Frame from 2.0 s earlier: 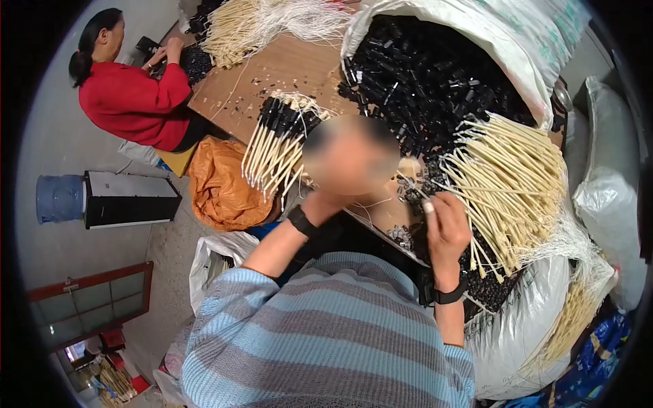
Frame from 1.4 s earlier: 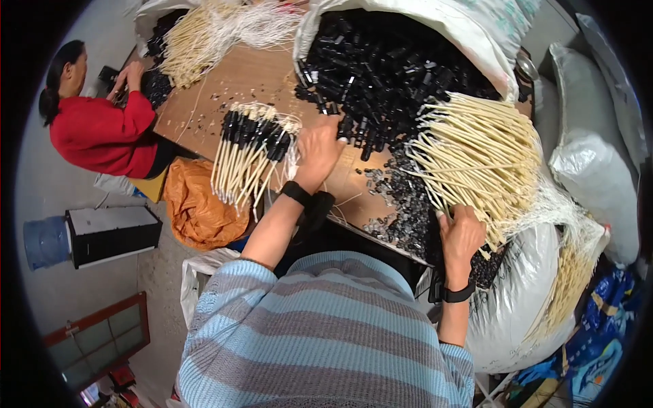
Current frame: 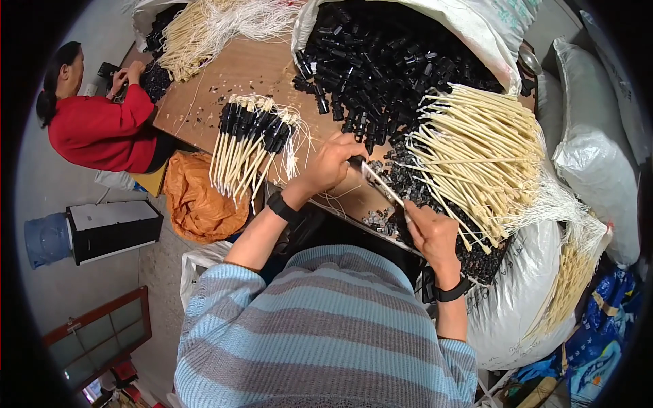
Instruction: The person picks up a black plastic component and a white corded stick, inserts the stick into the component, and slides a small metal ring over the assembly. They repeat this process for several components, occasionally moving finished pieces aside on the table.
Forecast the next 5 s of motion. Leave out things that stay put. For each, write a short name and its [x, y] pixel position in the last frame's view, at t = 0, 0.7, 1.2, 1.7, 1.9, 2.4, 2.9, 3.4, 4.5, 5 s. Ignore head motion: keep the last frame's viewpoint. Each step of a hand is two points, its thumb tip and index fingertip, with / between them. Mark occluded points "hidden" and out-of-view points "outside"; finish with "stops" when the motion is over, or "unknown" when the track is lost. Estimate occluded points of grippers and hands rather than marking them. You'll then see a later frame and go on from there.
black plastic component: [356, 161] [340, 157] [370, 179] [379, 198] [372, 190] [383, 203] [394, 199] [385, 201] [371, 174] hidden
cream corded stick: [386, 188] [349, 152] [314, 181] [323, 186] [317, 187] [349, 207] [330, 204] [328, 197] [300, 180] hidden
left hand: [346, 159]/[360, 157] [341, 165]/[341, 160] [357, 183]/[373, 169] [365, 197]/[387, 182] [369, 193]/[383, 181] [353, 166]/[362, 158] [385, 190]/[398, 187] [384, 190]/[390, 185] [361, 175]/[363, 167] [342, 140]/[354, 125]
right hand: [412, 215]/[408, 204] [454, 208]/[447, 215] [395, 197]/[395, 191] [383, 202]/[383, 191] [385, 199]/[386, 193] [396, 200]/[394, 198] [402, 188]/[401, 187] [396, 196]/[396, 190] [391, 180]/[398, 169] [405, 194]/[407, 187]

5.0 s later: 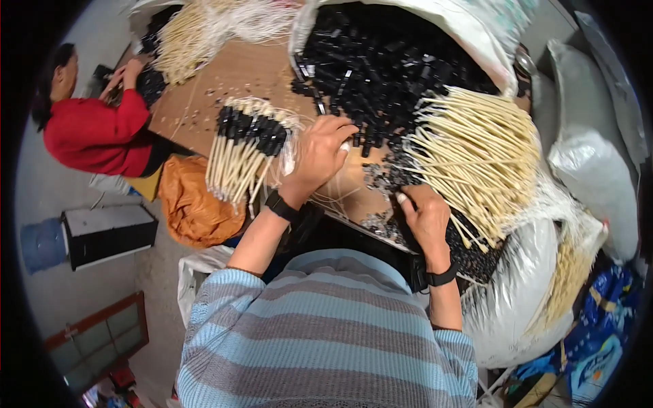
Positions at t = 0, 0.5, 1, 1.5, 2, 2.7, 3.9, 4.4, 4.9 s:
black plastic component: [356, 137] [373, 157] [358, 148] [367, 179] [364, 174] [362, 172] [375, 202] [381, 211] [393, 211]
cream corded stick: hidden hidden [409, 178] [397, 187] [394, 189] [373, 168] [315, 196] [352, 213] [343, 201]
left hand: [342, 144]/[354, 129] [360, 143]/[375, 140] [359, 153]/[364, 138] [367, 185]/[386, 174] [353, 178]/[372, 170] [370, 186]/[372, 177] [369, 213]/[389, 200] [358, 172]/[369, 164] [394, 200]/[404, 195]
right hand: [404, 197]/[407, 191] [475, 167]/[475, 165] [423, 199]/[424, 191] [406, 201]/[405, 193] [405, 207]/[406, 198] [453, 217]/[456, 223] [387, 207]/[387, 199] [394, 206]/[393, 202] [400, 196]/[396, 194]

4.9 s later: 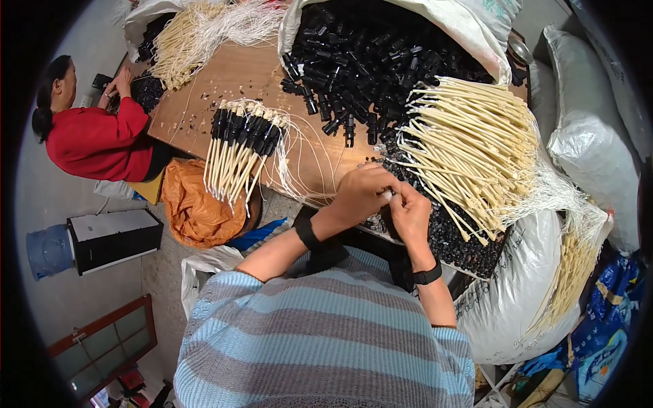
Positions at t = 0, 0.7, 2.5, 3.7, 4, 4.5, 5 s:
black plastic component: [386, 204] [375, 188] hidden hidden hidden hidden hidden
cream corded stick: [335, 196] [320, 179] hidden hidden hidden hidden hidden
black plastic component: [349, 131] [349, 131] [356, 143] [395, 196] [357, 160] [369, 166] [369, 181]
cream corded stick: hidden hidden [439, 171] [336, 172] [378, 148] [390, 161] [314, 176]
left hand: [386, 192]/[396, 187] [371, 182]/[379, 172] [349, 142]/[360, 136] [377, 191]/[391, 182] [360, 171]/[360, 162] [375, 178]/[376, 171] [353, 182]/[373, 172]
right hand: [393, 189]/[389, 187] [389, 194]/[390, 188] [459, 178]/[458, 174] [400, 192]/[403, 187] [408, 201]/[410, 196] [384, 197]/[390, 185] [393, 192]/[393, 185]

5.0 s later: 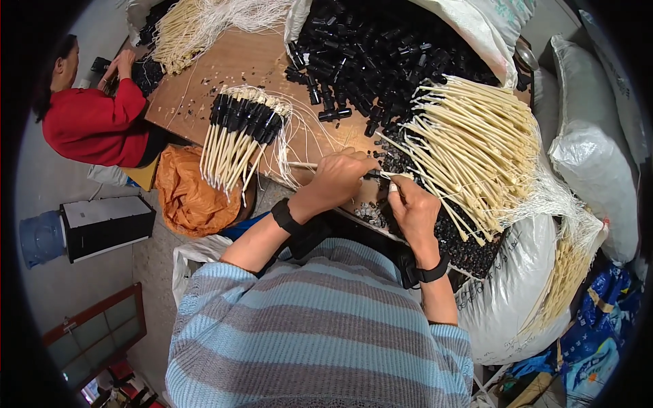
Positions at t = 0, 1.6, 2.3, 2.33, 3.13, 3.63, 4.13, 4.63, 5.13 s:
black plastic component: [371, 174] [385, 187] [385, 183] [384, 183] [378, 180] [380, 181] [370, 172] [310, 130] hidden
cream corded stick: [314, 166] hidden hidden hidden [388, 184] [326, 162] [309, 165] [324, 122] hidden
left hand: [353, 175]/[374, 166] [373, 182]/[384, 173] [376, 181]/[386, 175] [375, 181]/[383, 175] [369, 170]/[374, 168] [372, 188]/[387, 174] [356, 178]/[369, 168] [305, 132]/[310, 126] [335, 124]/[343, 109]
right hand: [394, 187]/[394, 180] [396, 189]/[393, 187] [394, 186]/[394, 180] [394, 186]/[395, 180] [386, 187]/[392, 185] [399, 197]/[394, 180] [387, 189]/[384, 169] [390, 151]/[399, 129] [427, 178]/[430, 174]

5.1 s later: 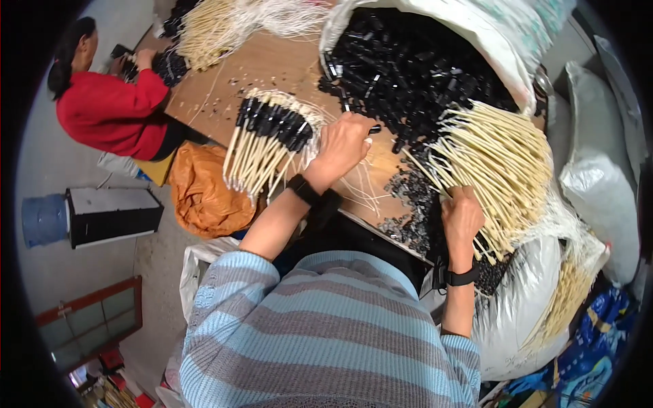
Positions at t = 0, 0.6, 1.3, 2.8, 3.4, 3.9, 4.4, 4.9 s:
black plastic component: [372, 130] [361, 147] [382, 168] [390, 181] [398, 204] [396, 201] [400, 212] [401, 211]
cream corded stick: [431, 177] [417, 179] [414, 199] [404, 177] [341, 185] [335, 189] [371, 206] [369, 211]
left hand: [367, 139]/[376, 126] [353, 151]/[359, 140] [375, 166]/[395, 160] [381, 189]/[395, 176] [383, 200]/[404, 192] [391, 200]/[399, 197] [368, 183]/[375, 177] [398, 200]/[408, 198]
right hand: [448, 198]/[450, 195] [434, 205]/[435, 199] [433, 218]/[435, 208] [409, 206]/[410, 201] [405, 209]/[405, 197] [404, 208]/[405, 199] [412, 213]/[410, 211] [408, 211]/[408, 208]

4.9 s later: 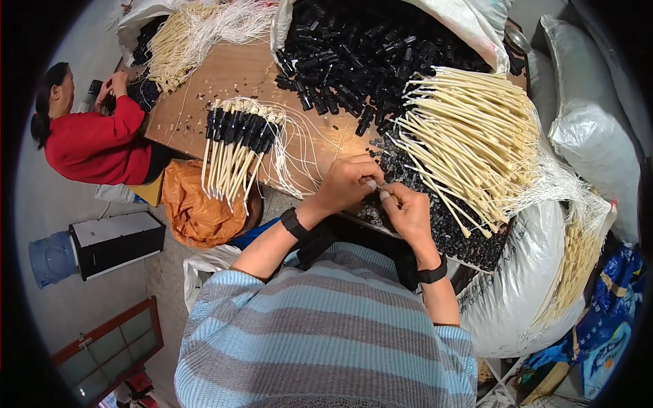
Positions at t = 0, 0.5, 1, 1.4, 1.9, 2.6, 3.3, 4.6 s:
cream corded stick: [345, 199] [344, 204] [343, 210] [348, 197] [327, 175] [322, 172] [313, 169] hidden
left hand: [372, 183]/[380, 180] [373, 188]/[377, 187] [319, 149]/[325, 139] [340, 153]/[346, 136] [381, 173]/[398, 148] [375, 173]/[378, 163] [371, 184]/[374, 176] [348, 143]/[355, 126]
right hand: [384, 192]/[383, 190] [382, 196]/[379, 190] [395, 196]/[392, 198] [393, 189]/[390, 191] [386, 177]/[381, 180] [386, 183]/[386, 178] [380, 184]/[389, 180] [435, 179]/[437, 175]

